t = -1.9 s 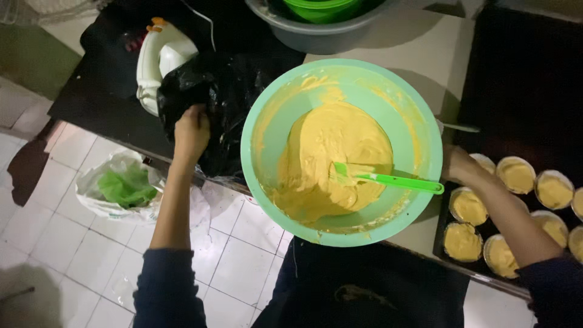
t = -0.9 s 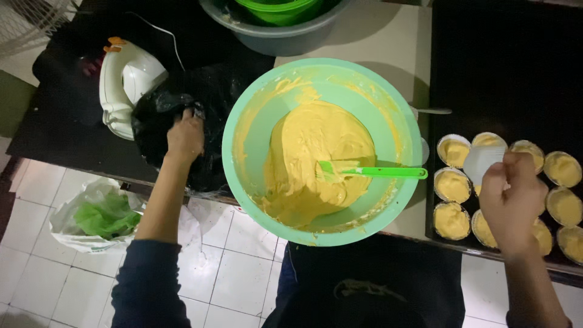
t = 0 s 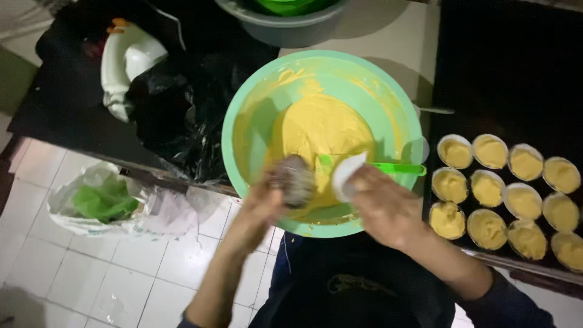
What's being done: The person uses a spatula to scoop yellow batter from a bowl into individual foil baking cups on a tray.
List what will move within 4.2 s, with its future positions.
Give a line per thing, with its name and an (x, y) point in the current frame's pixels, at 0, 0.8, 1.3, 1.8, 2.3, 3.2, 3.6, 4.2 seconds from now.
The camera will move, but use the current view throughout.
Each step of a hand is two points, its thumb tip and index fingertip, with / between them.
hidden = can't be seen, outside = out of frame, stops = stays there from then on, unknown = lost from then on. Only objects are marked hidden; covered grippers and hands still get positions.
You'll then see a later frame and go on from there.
green spatula: (375, 167) (357, 163) (342, 174) (328, 186) (352, 148) (368, 147) (336, 189) (370, 162)
foil baking cup: (293, 180) (264, 148) (215, 158) (210, 150) (258, 146) (290, 138) (264, 141) (273, 146)
white paper liner: (348, 176) (265, 147) (214, 157) (210, 150) (259, 146) (288, 135) (264, 141) (272, 146)
left hand: (274, 182)/(261, 151) (257, 159)/(247, 135) (214, 168)/(205, 142) (210, 161)/(203, 136) (256, 156)/(248, 133) (288, 151)/(284, 130) (234, 137)/(260, 127) (258, 146)/(270, 131)
right hand: (358, 191)/(355, 188) (360, 169)/(367, 158) (319, 109)/(312, 108) (332, 190)/(329, 183) (364, 159)/(360, 144) (415, 140)/(379, 140) (354, 189)/(345, 187) (386, 169)/(375, 160)

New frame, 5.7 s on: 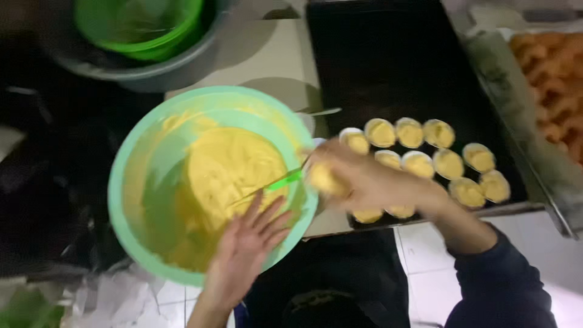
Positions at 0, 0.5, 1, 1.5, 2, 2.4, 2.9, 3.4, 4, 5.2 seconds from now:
green spatula: (278, 184) (278, 184) (278, 184) (278, 184) (278, 184) (278, 184) (278, 184) (278, 184) (278, 184) (265, 151)
foil baking cup: (325, 175) (473, 119) (472, 127) stops
white paper liner: (325, 175) (473, 119) (472, 127) stops
foil baking cup: hidden hidden hidden hidden hidden hidden hidden (49, 193) (328, 246) (108, 220)
white paper liner: hidden hidden hidden hidden hidden hidden (421, 156) (391, 219) (343, 244) (108, 220)
left hand: (236, 214)/(264, 188) (134, 222)/(158, 218) (128, 235)/(148, 198) (129, 248)/(140, 216) (125, 259)/(116, 243) (26, 234)/(25, 215) (91, 188)/(92, 186) (62, 197)/(41, 190) (316, 236)/(314, 220) (106, 223)/(89, 215)
right hand: (332, 202)/(303, 160) (471, 137)/(468, 104) (416, 125)/(388, 107) (320, 152)/(322, 157) (313, 146)/(320, 149) (331, 130)/(329, 127) (443, 159)/(442, 158) (409, 221)/(410, 212) (365, 270)/(359, 258) (278, 147)/(273, 149)

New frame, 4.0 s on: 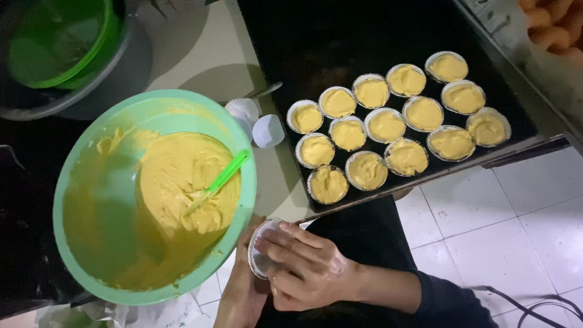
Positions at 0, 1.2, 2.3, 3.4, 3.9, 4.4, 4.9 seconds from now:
green spatula: (219, 182) (186, 159) (195, 217) (181, 161) (195, 200) (209, 214) (181, 131)
foil baking cup: (271, 249) (35, 264) (56, 272) (142, 167) (88, 179) (74, 181) (133, 172)
white paper liner: (271, 248) (35, 264) (56, 272) (139, 162) (86, 179) (72, 180) (131, 170)
left hand: (246, 243)/(260, 221) (35, 268)/(13, 263) (57, 277)/(39, 272) (101, 171)/(140, 151) (55, 201)/(81, 173) (44, 203)/(65, 174) (101, 179)/(127, 158)
right hand: (271, 281)/(270, 267) (198, 153)/(197, 155) (204, 205)/(212, 213) (214, 148)/(187, 154) (218, 175)/(188, 189) (207, 205)/(216, 200) (201, 142)/(199, 120)

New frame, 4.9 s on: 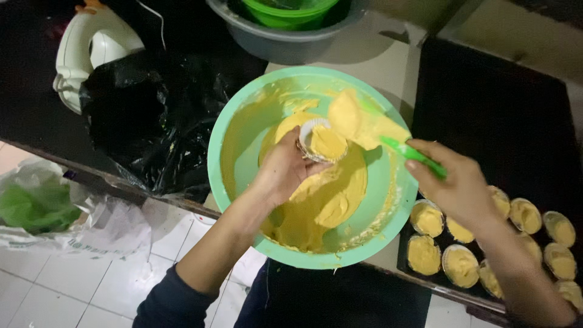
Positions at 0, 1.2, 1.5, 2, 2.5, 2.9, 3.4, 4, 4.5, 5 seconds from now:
green spatula: (392, 143) (385, 156) (381, 160) (345, 222) (380, 175) (376, 160) (381, 184) stops
foil baking cup: (322, 142) (327, 162) (319, 149) (285, 124) (304, 135) (317, 143) (339, 162) (475, 145) (442, 155) (442, 154)
white paper liner: (322, 140) (327, 161) (319, 149) (285, 123) (304, 134) (317, 142) (339, 162) (475, 145) (442, 155) (442, 154)
left hand: (301, 131)/(320, 126) (309, 137)/(306, 128) (298, 129)/(305, 127) (256, 121)/(277, 114) (277, 126)/(296, 123) (295, 130)/(314, 129) (313, 134)/(342, 148) (328, 134)/(345, 144) (297, 126)/(311, 114) (290, 124)/(302, 112)
right hand: (411, 166)/(409, 144) (405, 165)/(397, 158) (415, 176)/(406, 161) (369, 216)/(360, 221) (404, 188)/(389, 178) (419, 166)/(403, 163) (363, 194)/(367, 137) (453, 173)/(471, 118) (433, 159)/(456, 137) (382, 168)/(386, 172)

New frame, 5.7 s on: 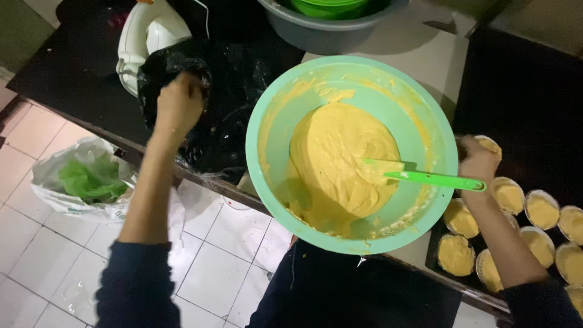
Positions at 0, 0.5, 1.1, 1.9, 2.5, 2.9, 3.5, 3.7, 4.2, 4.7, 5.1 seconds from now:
green spatula: (417, 176) (417, 176) (417, 176) (417, 176) (405, 174) (348, 124) (346, 202) (352, 205) (448, 154) (418, 156) (400, 142)
foil baking cup: hidden hidden (194, 95) (360, 189) (316, 101) (300, 93) (298, 86) (298, 85) (345, 135) (355, 142) (362, 125)
white paper liner: hidden (539, 164) (502, 189) (372, 180) (316, 98) (301, 96) (298, 89) (298, 87) (345, 134) (355, 141) (362, 124)
left hand: (194, 91)/(199, 86) (205, 97)/(202, 79) (204, 114)/(187, 69) (349, 164)/(371, 157) (311, 108)/(302, 92) (295, 102)/(287, 84) (295, 97)/(285, 77) (293, 98)/(284, 78) (336, 132)/(331, 116) (347, 145)/(352, 123) (352, 129)/(358, 117)
right hand: (464, 146)/(468, 154) (561, 175)/(557, 172) (518, 203)/(516, 204) (363, 211)/(373, 207) (420, 168)/(422, 161) (365, 120)/(368, 134) (360, 197)/(362, 209) (368, 202)/(360, 208) (465, 176)/(461, 153) (422, 165)/(427, 150) (430, 160)/(420, 150)

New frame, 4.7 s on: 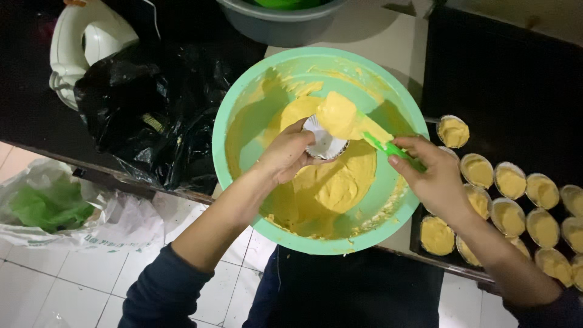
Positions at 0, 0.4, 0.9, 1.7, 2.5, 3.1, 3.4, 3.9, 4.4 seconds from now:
green spatula: (387, 147) (368, 135) (376, 157) (345, 206) (382, 138) (459, 179) stops
foil baking cup: (324, 138) (329, 120) (297, 99) (284, 94) (316, 117) (337, 145) (375, 135) (505, 139) (526, 140)
white paper liner: (324, 137) (329, 119) (297, 98) (284, 93) (316, 117) (337, 145) (375, 135) (505, 139) (526, 140)
left hand: (317, 142)/(319, 118) (319, 125)/(325, 112) (284, 108)/(297, 93) (257, 92)/(281, 86) (298, 109)/(318, 105) (322, 122)/(339, 130) (328, 116)/(340, 118) (144, 136)/(146, 117) (172, 117)/(169, 102)
right hand: (392, 155)/(396, 139) (399, 149)/(389, 141) (418, 161)/(395, 151) (363, 199)/(351, 204) (428, 147)/(403, 142) (338, 177)/(333, 107) (374, 171)/(370, 101) (487, 151)/(515, 129) (560, 158)/outside

